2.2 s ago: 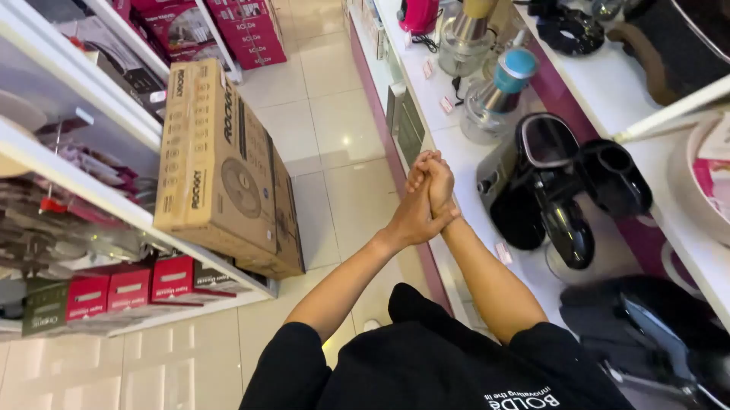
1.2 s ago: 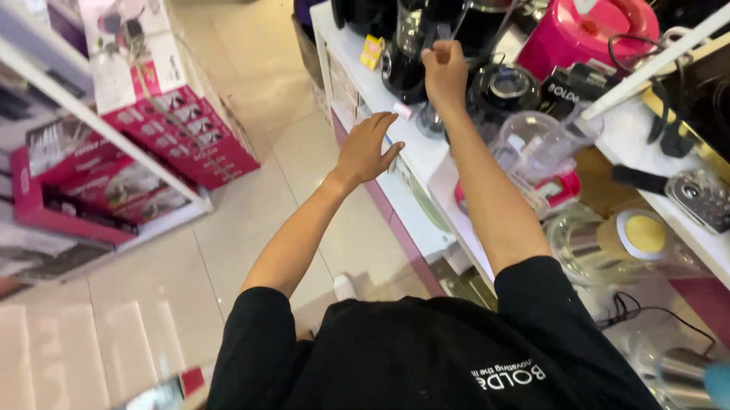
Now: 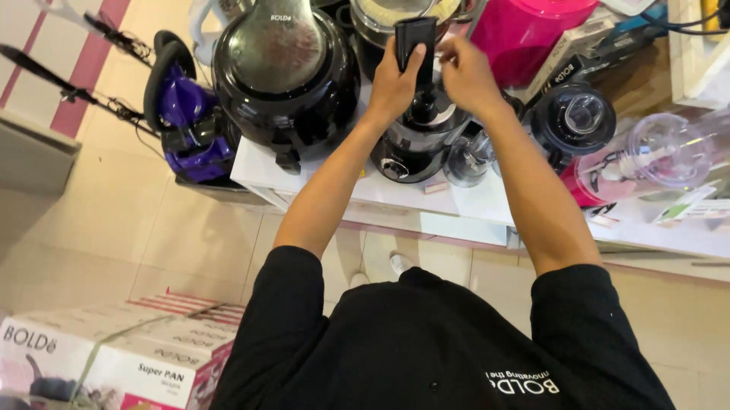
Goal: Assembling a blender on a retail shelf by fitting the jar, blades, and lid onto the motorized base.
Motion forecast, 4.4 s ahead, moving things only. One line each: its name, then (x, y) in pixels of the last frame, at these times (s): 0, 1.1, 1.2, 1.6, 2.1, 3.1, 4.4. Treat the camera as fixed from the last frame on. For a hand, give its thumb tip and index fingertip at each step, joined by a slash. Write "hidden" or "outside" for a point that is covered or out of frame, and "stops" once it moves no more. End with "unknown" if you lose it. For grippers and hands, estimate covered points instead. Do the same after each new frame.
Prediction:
black plastic food pusher: (415, 48) (396, 33) (404, 42) (430, 55) (449, 64) (437, 44) (416, 30)
left hand: (421, 48)/(418, 45) (404, 43)/(395, 30) (411, 47)/(404, 35) (429, 69)/(422, 47) (434, 84)/(428, 48) (433, 56)/(422, 43) (428, 49)/(408, 29)
right hand: (450, 63)/(436, 51) (422, 88)/(432, 80) (424, 97)/(433, 92) (426, 92)/(430, 70) (447, 75)/(455, 55) (455, 68)/(453, 48) (428, 88)/(429, 81)

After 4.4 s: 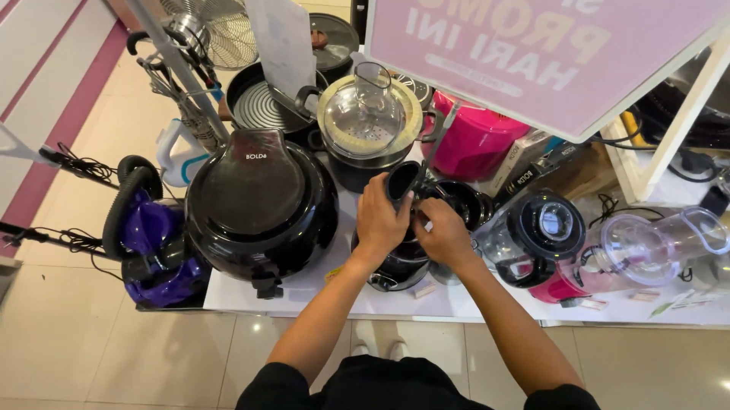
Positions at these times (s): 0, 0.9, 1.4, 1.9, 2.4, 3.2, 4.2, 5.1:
black plastic food pusher: (401, 184) (406, 187) (405, 185) (402, 185) (407, 193) (415, 200) (415, 208) (415, 199)
left hand: (412, 194)/(391, 177) (410, 202)/(393, 184) (412, 201)/(394, 186) (410, 200)/(388, 181) (405, 210)/(391, 186) (411, 206)/(408, 183) (415, 217)/(408, 193) (399, 206)/(405, 176)
right hand: (414, 218)/(413, 212) (410, 223)/(421, 204) (410, 222)/(412, 212) (411, 223)/(416, 206) (412, 224)/(421, 196) (413, 208)/(425, 185) (418, 215)/(430, 177) (413, 206)/(417, 191)

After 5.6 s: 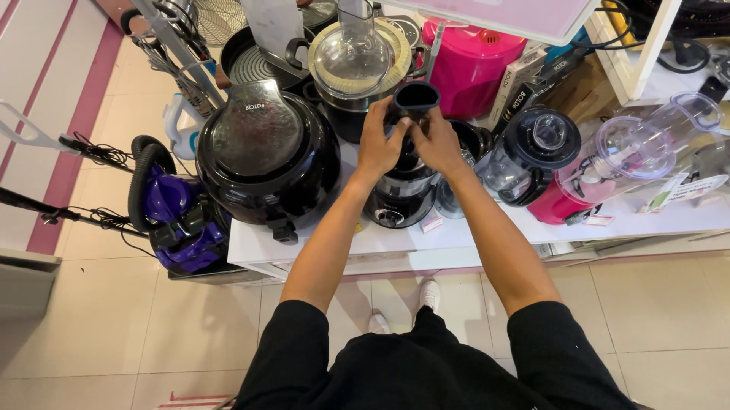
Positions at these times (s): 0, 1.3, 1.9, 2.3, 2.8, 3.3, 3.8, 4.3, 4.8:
black plastic food pusher: (414, 102) (418, 113) (406, 99) (403, 119) (412, 99) (408, 107) (404, 119) (413, 117) (632, 185)
left hand: (406, 119)/(398, 96) (401, 136)/(397, 94) (400, 122)/(390, 100) (410, 132)/(389, 96) (403, 122)/(393, 98) (399, 122)/(384, 95) (395, 125)/(390, 94) (406, 126)/(408, 100) (597, 187)/(639, 155)
right hand: (412, 125)/(418, 110) (406, 119)/(419, 96) (419, 117)/(457, 76) (418, 121)/(425, 93) (414, 116)/(438, 83) (409, 117)/(441, 79) (417, 131)/(411, 103) (416, 126)/(422, 98) (635, 192)/(674, 175)

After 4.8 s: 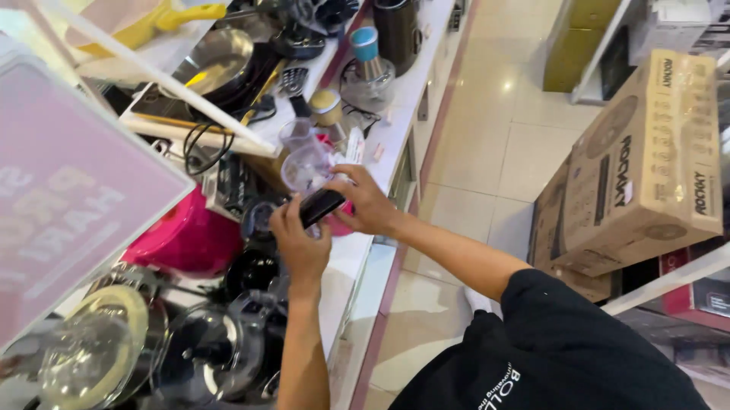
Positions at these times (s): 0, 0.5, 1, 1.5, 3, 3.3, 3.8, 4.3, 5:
black plastic food pusher: (321, 206) (556, 39) (552, 34) outside outside outside outside outside outside
left hand: (316, 223)/(298, 196) (549, 50)/(546, 23) (545, 45)/(530, 37) outside outside outside outside outside outside
right hand: (327, 206)/(322, 183) (538, 59)/(540, 50) (560, 40)/(576, 28) outside outside outside outside outside outside

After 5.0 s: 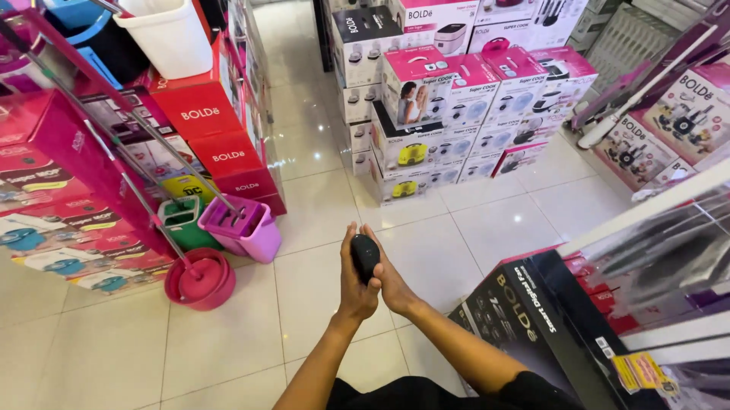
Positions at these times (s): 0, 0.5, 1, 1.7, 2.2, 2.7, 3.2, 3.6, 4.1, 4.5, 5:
black plastic food pusher: (365, 257) (350, 170) (371, 171) (480, 346) outside outside hidden hidden hidden hidden hidden
left hand: (379, 281)/(352, 228) (340, 178)/(350, 151) (356, 151)/(376, 163) (472, 361)/(505, 330) outside outside unknown
right hand: (376, 265)/(366, 224) (354, 170)/(363, 156) (373, 173)/(391, 164) (503, 370)/(498, 352) outside outside unknown

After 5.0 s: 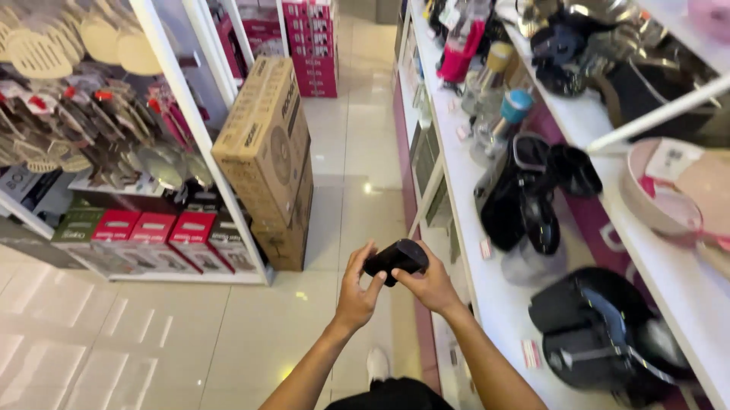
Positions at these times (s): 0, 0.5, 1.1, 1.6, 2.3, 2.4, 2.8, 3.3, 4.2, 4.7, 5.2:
black plastic food pusher: (396, 261) (369, 120) (389, 24) outside outside outside outside outside outside stops
left hand: (384, 272)/(374, 241) (366, 120)/(350, 103) (385, 25)/(379, 19) outside outside outside outside outside outside outside outside
right hand: (395, 271)/(399, 253) (374, 125)/(372, 119) (392, 30)/(403, 14) outside outside outside outside outside outside stops

